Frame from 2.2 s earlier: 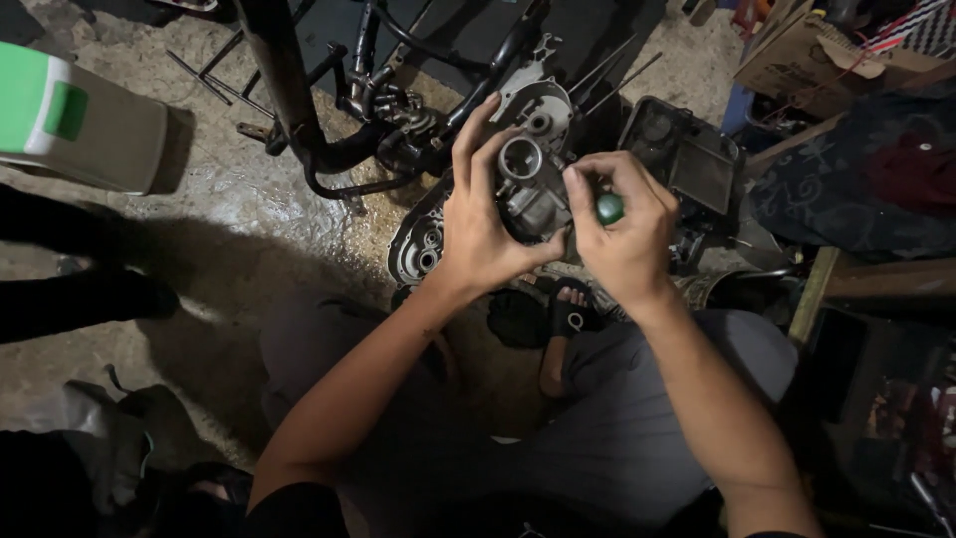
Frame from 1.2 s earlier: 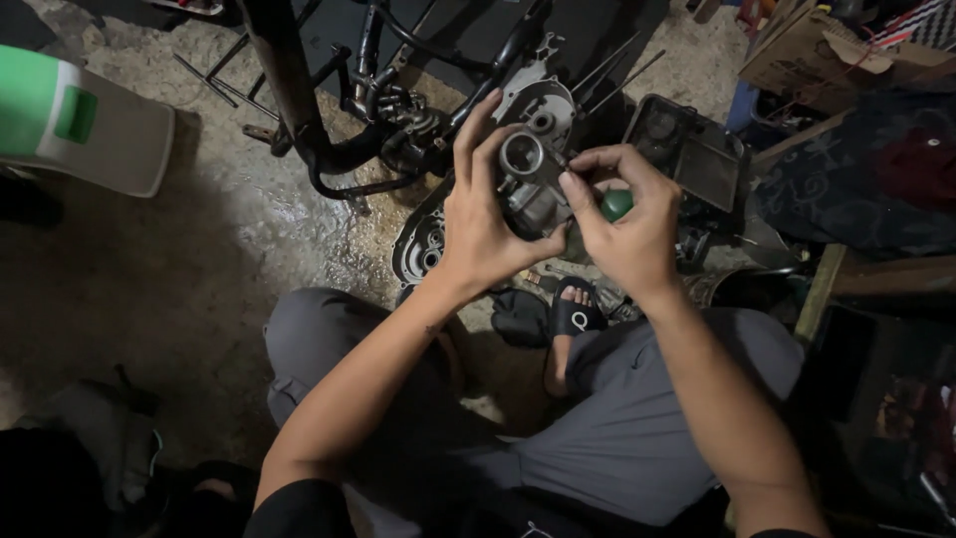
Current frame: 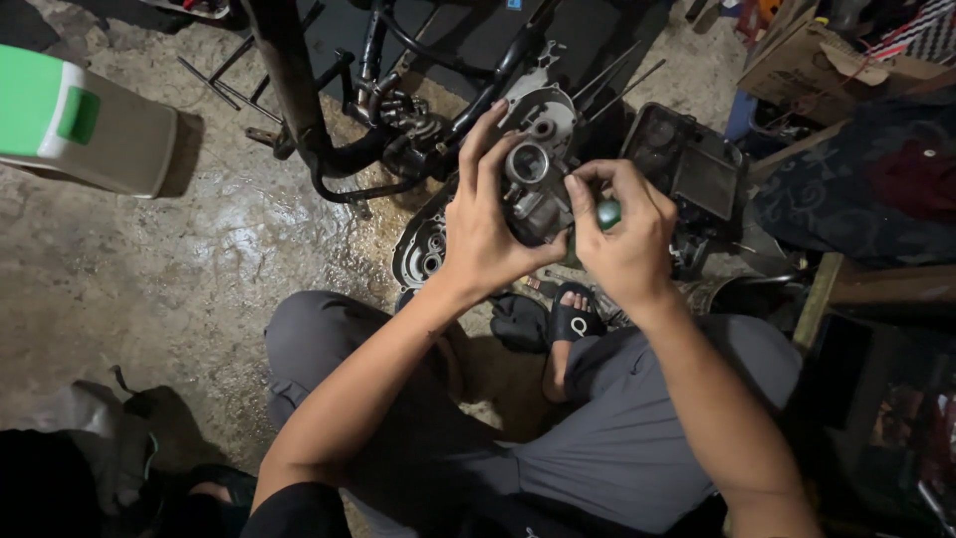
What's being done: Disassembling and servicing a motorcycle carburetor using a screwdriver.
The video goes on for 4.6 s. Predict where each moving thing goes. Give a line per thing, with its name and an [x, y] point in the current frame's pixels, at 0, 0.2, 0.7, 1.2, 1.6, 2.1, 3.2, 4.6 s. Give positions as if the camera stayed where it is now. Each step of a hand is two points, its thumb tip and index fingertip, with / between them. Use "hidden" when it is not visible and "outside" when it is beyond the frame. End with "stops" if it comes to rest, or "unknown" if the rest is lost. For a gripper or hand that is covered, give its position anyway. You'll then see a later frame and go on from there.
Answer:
silver metal carburetor: [533, 191] [534, 192] [533, 191] [535, 191] [537, 196] [535, 194] [501, 160] [470, 147]
green-handled screwdriver: [606, 214] [617, 205] [612, 212] [614, 211] [614, 211] [612, 211] [629, 178] [601, 154]
left hand: [567, 230]/[519, 133] [568, 233]/[518, 134] [566, 229]/[518, 132] [570, 229]/[519, 132] [571, 231]/[520, 134] [573, 234]/[519, 131] [529, 185]/[467, 141] [515, 172]/[441, 108]
right hand: [573, 184]/[583, 178] [574, 182]/[581, 173] [574, 184]/[583, 173] [574, 181]/[584, 175] [579, 176]/[588, 176] [575, 185]/[583, 178] [694, 202]/[733, 201] [651, 135]/[700, 106]

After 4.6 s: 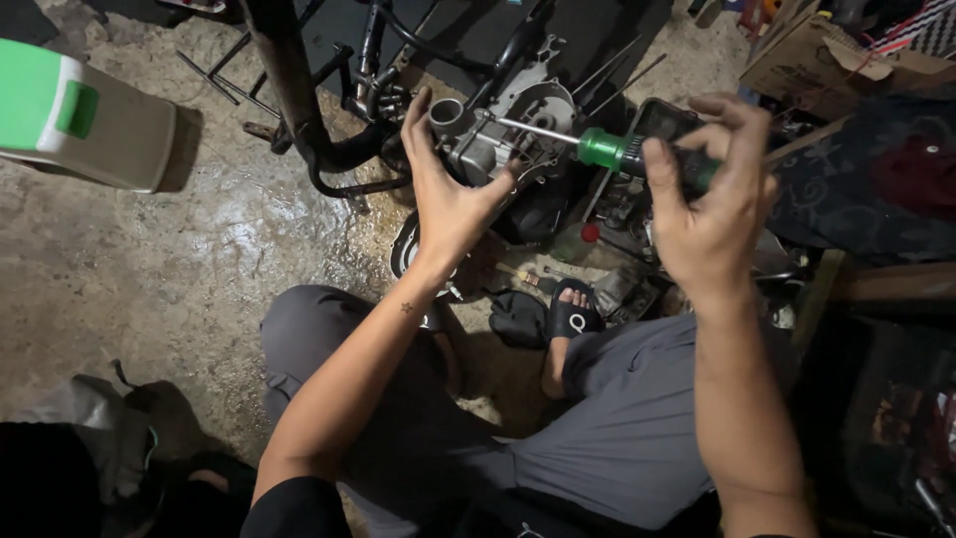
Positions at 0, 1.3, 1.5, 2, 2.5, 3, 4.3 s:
silver metal carburetor: [471, 140] [451, 124] [451, 124] [450, 121] stops
green-handled screwdriver: [603, 148] [597, 141] [595, 141] [590, 151] [590, 146] [586, 153] [577, 179]
left hand: [516, 166]/[442, 100] [501, 153]/[418, 75] [503, 153]/[414, 69] [504, 156]/[417, 66] [505, 151]/[417, 66] [499, 151]/[416, 61] [512, 163]/[425, 53]
right hand: [654, 130]/[704, 100] [631, 165]/[689, 113] [636, 161]/[679, 111] [653, 144]/[682, 126] [627, 173]/[678, 124] [651, 149]/[634, 170] [580, 209]/[606, 172]

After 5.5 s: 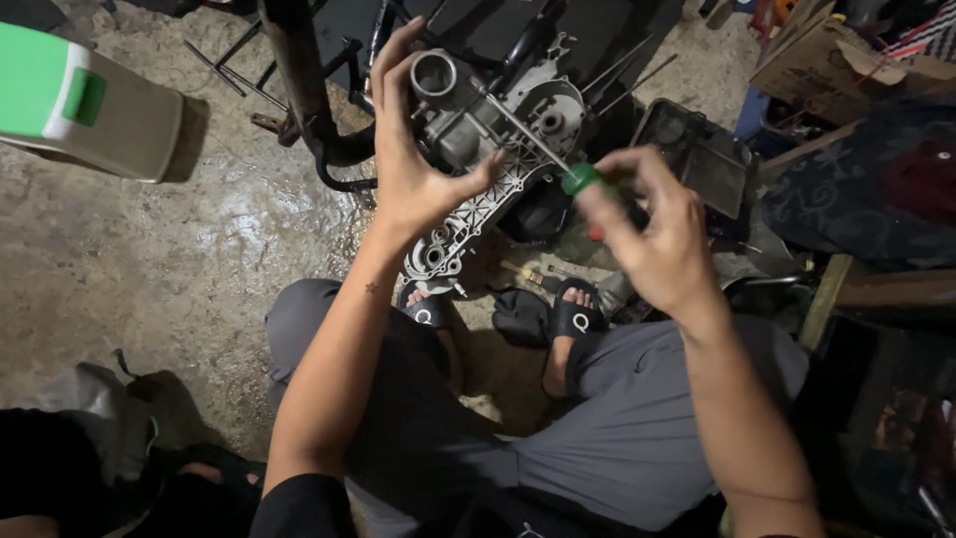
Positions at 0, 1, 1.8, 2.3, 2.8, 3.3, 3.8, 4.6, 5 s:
silver metal carburetor: [453, 108] [449, 103] [452, 103] [451, 120] [445, 125] [423, 141] stops
green-handled screwdriver: [577, 178] [571, 174] [568, 187] [622, 145] [558, 181] [526, 207] [521, 207] stops
left hand: [512, 158]/[442, 54] [501, 158]/[439, 37] [496, 161]/[445, 46] [417, 101]/[465, 70] [428, 113]/[445, 74] [411, 103]/[416, 81] [405, 99]/[409, 65] [392, 99]/[410, 90] [425, 114]/[426, 86]
right hand: [587, 196]/[593, 177] [574, 186]/[562, 157] [573, 206]/[562, 163] [622, 188]/[629, 132] [559, 205]/[584, 154] [535, 233]/[536, 186] [532, 232]/[526, 188] [532, 243]/[495, 209] [524, 232]/[506, 197]

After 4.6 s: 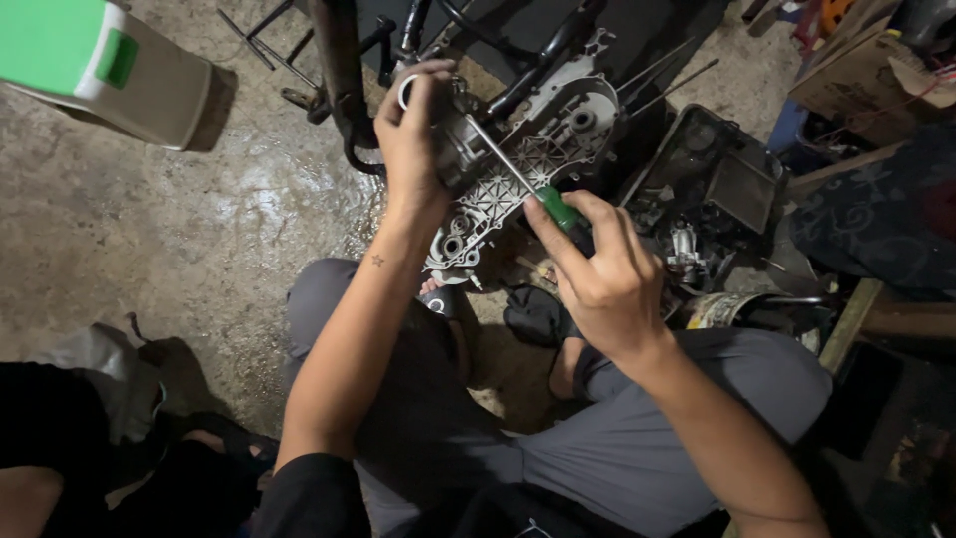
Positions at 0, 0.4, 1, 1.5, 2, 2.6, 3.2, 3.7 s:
silver metal carburetor: [450, 126] [453, 122] [449, 122] [438, 116] [445, 117] [440, 119] [412, 106] [461, 88]
green-handled screwdriver: [547, 199] [552, 201] [540, 208] [541, 200] [541, 204] [533, 215] [626, 168] [760, 145]
left hand: [432, 79]/[450, 71] [464, 97]/[467, 68] [467, 98]/[469, 80] [448, 83]/[460, 62] [461, 90]/[469, 64] [464, 95]/[464, 78] [371, 57]/[398, 39] [414, 68]/[456, 51]
right hand: [561, 237]/[529, 200] [555, 226]/[542, 188] [550, 231]/[543, 198] [539, 224]/[531, 190] [544, 229]/[535, 197] [540, 240]/[535, 204] [621, 186]/[633, 138] [774, 162]/[782, 125]

